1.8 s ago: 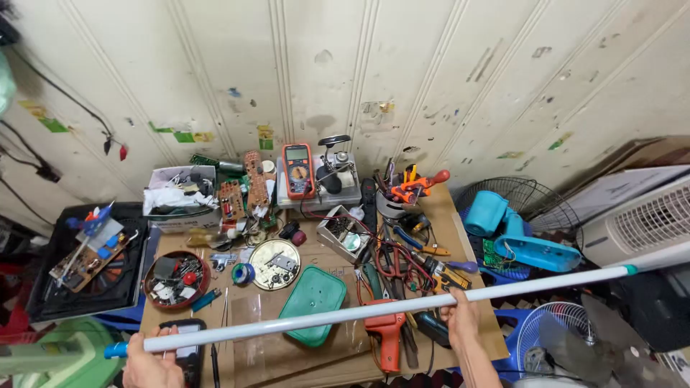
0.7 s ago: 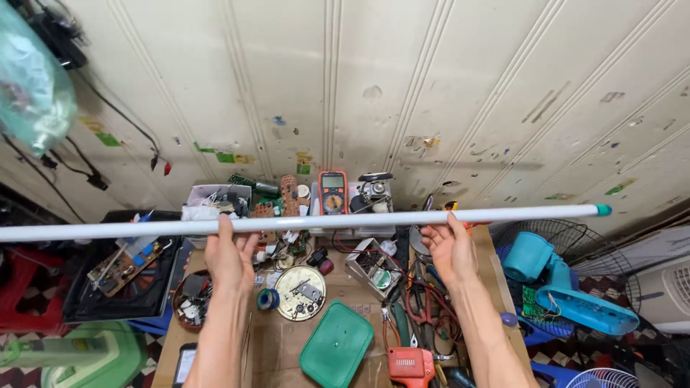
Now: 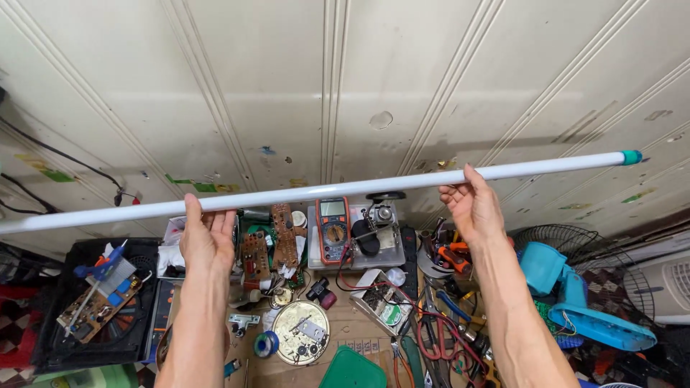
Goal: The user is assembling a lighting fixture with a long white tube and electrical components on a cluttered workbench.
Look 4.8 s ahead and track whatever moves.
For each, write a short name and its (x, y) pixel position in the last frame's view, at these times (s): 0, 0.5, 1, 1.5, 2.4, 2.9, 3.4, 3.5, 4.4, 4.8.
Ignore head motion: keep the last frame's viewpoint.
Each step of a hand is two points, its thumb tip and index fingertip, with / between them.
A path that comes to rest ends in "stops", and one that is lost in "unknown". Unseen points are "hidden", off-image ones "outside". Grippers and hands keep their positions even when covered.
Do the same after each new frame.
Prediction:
long white tube light with teal end caps: (304, 193) (289, 202) (312, 202) (338, 333) (328, 337) (320, 330) (337, 325) stops
left hand: (190, 198)/(203, 197) (221, 203)/(226, 203) (183, 216)/(191, 212) (242, 337)/(246, 334) (255, 351)/(260, 346) outside outside outside outside outside
right hand: (470, 168)/(459, 172) (442, 180)/(435, 185) (475, 183)/(467, 185) (466, 324)/(460, 325) (440, 310)/(435, 313) (421, 309)/(415, 313) (431, 360)/(425, 358) (443, 385)/outside outside outside

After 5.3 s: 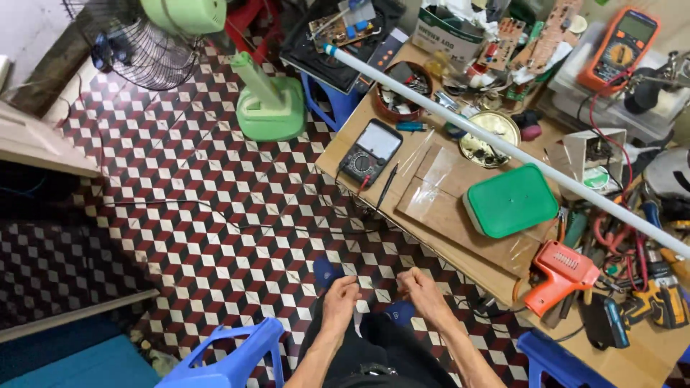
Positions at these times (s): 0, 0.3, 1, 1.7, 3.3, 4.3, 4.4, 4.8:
black power cord with stripped wire ends: (329, 205) (329, 205) (329, 205) (329, 205) (298, 233) (520, 273) (536, 269) (659, 254)
left hand: (353, 283)/(359, 283) (286, 251)/(303, 255) (262, 214)/(269, 215) (282, 215)/(289, 216) (281, 252)/(296, 253) (518, 258)/(522, 276) (503, 274)/(508, 280) (561, 192)/(555, 210)
right hand: (403, 276)/(399, 278) (323, 270)/(333, 242) (303, 239)/(310, 230) (339, 230)/(342, 224) (308, 180)/(327, 157) (629, 258)/(568, 236) (685, 243)/(631, 214) outside/(637, 249)

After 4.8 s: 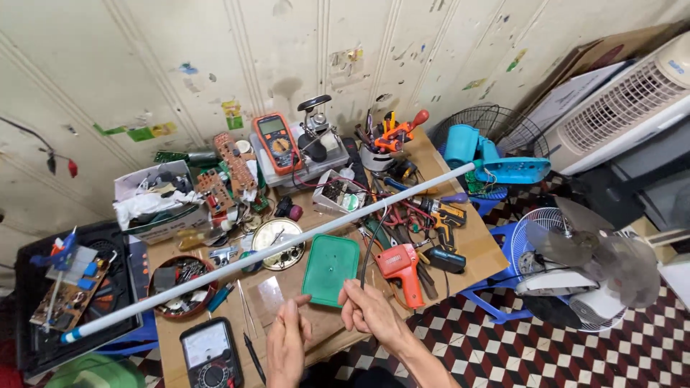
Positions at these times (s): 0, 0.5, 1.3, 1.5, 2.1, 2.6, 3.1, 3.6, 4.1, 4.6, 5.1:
black power cord with stripped wire ends: (364, 269) (361, 246) hidden hidden (306, 277) (309, 278) (308, 263) (330, 217) (326, 222) (331, 234) (347, 251)
small round black and silver motor-like component: (317, 123) (317, 123) (317, 123) (317, 123) (317, 123) (317, 123) (344, 98) (349, 204) (348, 217) (349, 231) (365, 246)
left hand: (291, 304)/(308, 300) (352, 200)/(365, 206) unknown
right hand: (352, 280)/(343, 301) (353, 267)/(353, 287) (424, 156)/(423, 150) (424, 163)/(417, 147) (423, 162)/(426, 156) (319, 102)/(320, 88) (344, 94)/(351, 81) (363, 187)/(347, 189) (359, 205)/(340, 207) (363, 219)/(347, 221) (368, 222)/(358, 236)

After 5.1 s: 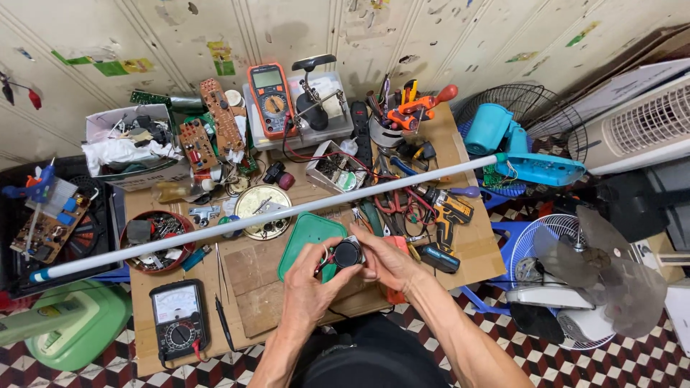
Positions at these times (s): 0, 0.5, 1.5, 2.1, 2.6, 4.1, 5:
black power cord with stripped wire ends: (321, 266) (328, 266) (336, 246) (295, 269) (268, 289) outside (20, 335)
small round black and silver motor-like component: (347, 253) (353, 255) (357, 239) (319, 75) (312, 78) (312, 78) hidden
left hand: (355, 269)/(338, 240) (360, 271)/(346, 240) (362, 254)/(353, 214) (286, 246)/(297, 234) (246, 264)/(264, 245) outside (5, 311)/(21, 304)
right hand: (356, 226)/(343, 238) (353, 227)/(356, 254) (366, 212)/(359, 226) (323, 83)/(323, 60) (344, 138)/(342, 147) outside (53, 271)/(62, 281)

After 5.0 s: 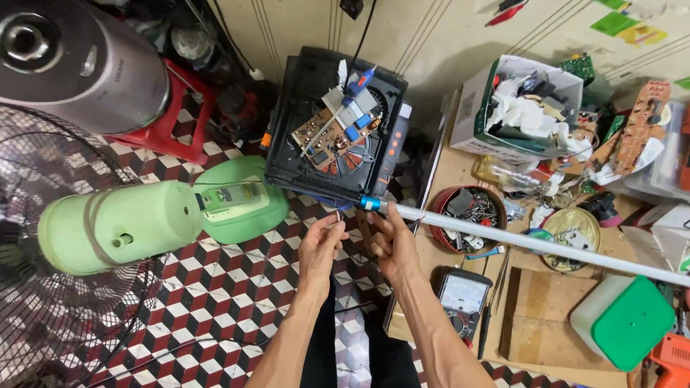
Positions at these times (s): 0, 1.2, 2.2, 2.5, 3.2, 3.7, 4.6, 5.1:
black power cord with stripped wire ends: (336, 253) (357, 236) stops
left hand: (342, 225)/(341, 219) (354, 204)/(360, 203) (356, 204)/(362, 204) (359, 205)/(363, 204) (360, 206)/(363, 203) (357, 203)/(363, 203) (365, 209)/(369, 208) (351, 221)/(358, 220)

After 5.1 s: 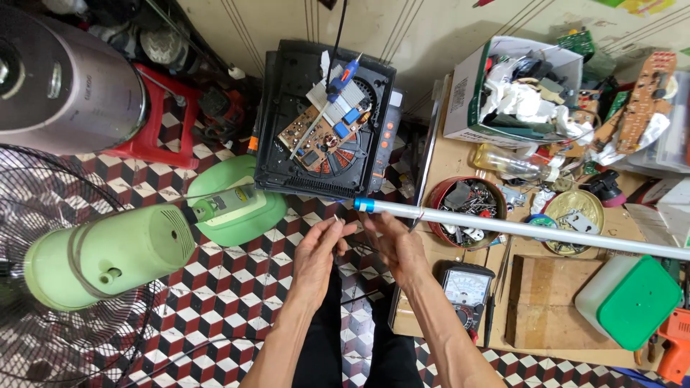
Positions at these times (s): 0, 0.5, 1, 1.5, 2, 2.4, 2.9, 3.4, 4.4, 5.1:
black power cord with stripped wire ends: (345, 242) (392, 299) (414, 341) (408, 336) (337, 247) (344, 234) stops
left hand: (335, 225)/(343, 222) (384, 295)/(387, 288) (409, 344)/(405, 332) (406, 339)/(399, 328) (337, 226)/(341, 222) (337, 209)/(342, 206) (341, 209)/(348, 206) stops
right hand: (386, 214)/(373, 221) (406, 279)/(395, 292) (427, 326)/(419, 330) (424, 325)/(413, 324) (391, 219)/(379, 226) (379, 196)/(372, 209) stops

